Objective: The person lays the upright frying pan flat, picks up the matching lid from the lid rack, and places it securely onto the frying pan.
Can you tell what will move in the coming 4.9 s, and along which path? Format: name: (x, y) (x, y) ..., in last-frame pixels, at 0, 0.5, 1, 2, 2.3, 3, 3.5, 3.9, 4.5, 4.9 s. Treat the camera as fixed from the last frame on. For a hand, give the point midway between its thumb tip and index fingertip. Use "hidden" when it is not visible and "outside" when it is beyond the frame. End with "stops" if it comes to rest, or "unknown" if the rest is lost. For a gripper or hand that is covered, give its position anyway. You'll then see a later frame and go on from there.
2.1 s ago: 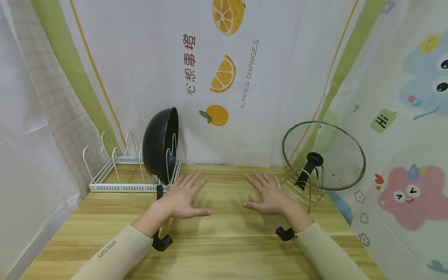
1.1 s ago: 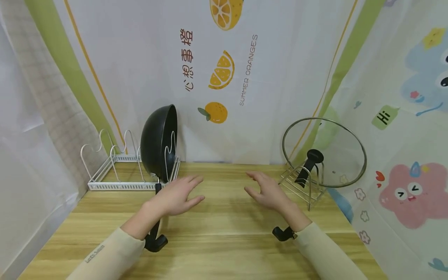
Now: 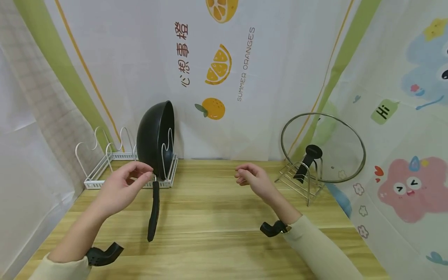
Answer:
left hand: (148, 174) (141, 181) (145, 195) (164, 218) (164, 219) (164, 216) (159, 217) (159, 217) (161, 212) (158, 215)
right hand: (233, 170) (219, 169) (200, 171) (167, 184) (153, 188) (142, 184) (146, 183) stops

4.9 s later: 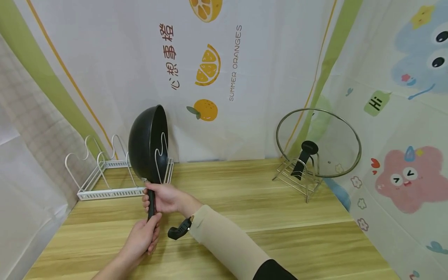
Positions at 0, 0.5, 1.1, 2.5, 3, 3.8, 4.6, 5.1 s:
black frying pan: (148, 146) (148, 147) (148, 146) (148, 143) (147, 142) (146, 140) (144, 137) (144, 135)

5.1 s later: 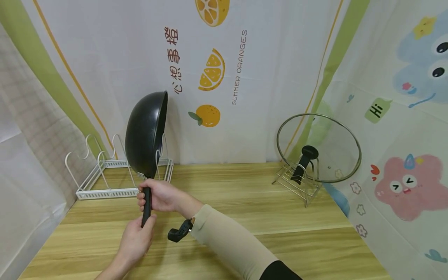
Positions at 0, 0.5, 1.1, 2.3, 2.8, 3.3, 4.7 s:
black frying pan: (146, 136) (145, 135) (145, 131) (141, 120) (141, 115) (147, 112) (155, 115)
left hand: (148, 222) (148, 222) (147, 221) (144, 216) (144, 213) (146, 212) (153, 213)
right hand: (136, 189) (135, 188) (134, 187) (130, 181) (130, 178) (134, 176) (142, 177)

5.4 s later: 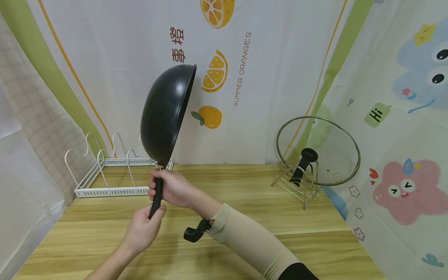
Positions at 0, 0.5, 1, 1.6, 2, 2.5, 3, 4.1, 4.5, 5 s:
black frying pan: (166, 117) (175, 120) (181, 123) (184, 124) (188, 125) (191, 127) (194, 128) (200, 131) (201, 133) (205, 136)
right hand: (148, 177) (153, 178) (155, 180) (157, 180) (159, 179) (162, 180) (163, 180) (168, 178) stops

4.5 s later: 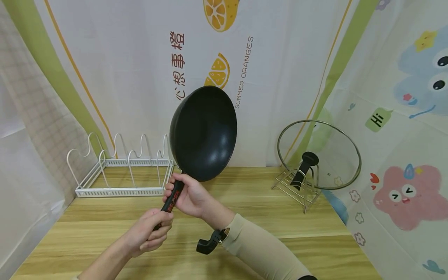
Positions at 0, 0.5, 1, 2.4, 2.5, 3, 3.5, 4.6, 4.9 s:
black frying pan: (203, 135) (206, 138) (209, 140) (222, 155) (223, 156) (225, 158) (226, 161) (226, 167) (225, 171)
right hand: (170, 179) (172, 178) (173, 178) (179, 183) (179, 183) (183, 183) (184, 185) (186, 188) (186, 191)

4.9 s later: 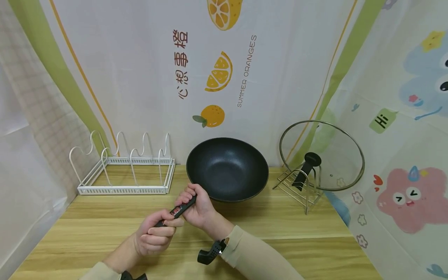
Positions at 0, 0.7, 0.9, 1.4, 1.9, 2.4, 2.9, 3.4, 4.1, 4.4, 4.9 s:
left hand: (163, 222) (165, 224) (165, 224) (166, 226) (166, 226) (167, 225) (168, 223) (168, 222) (172, 219) stops

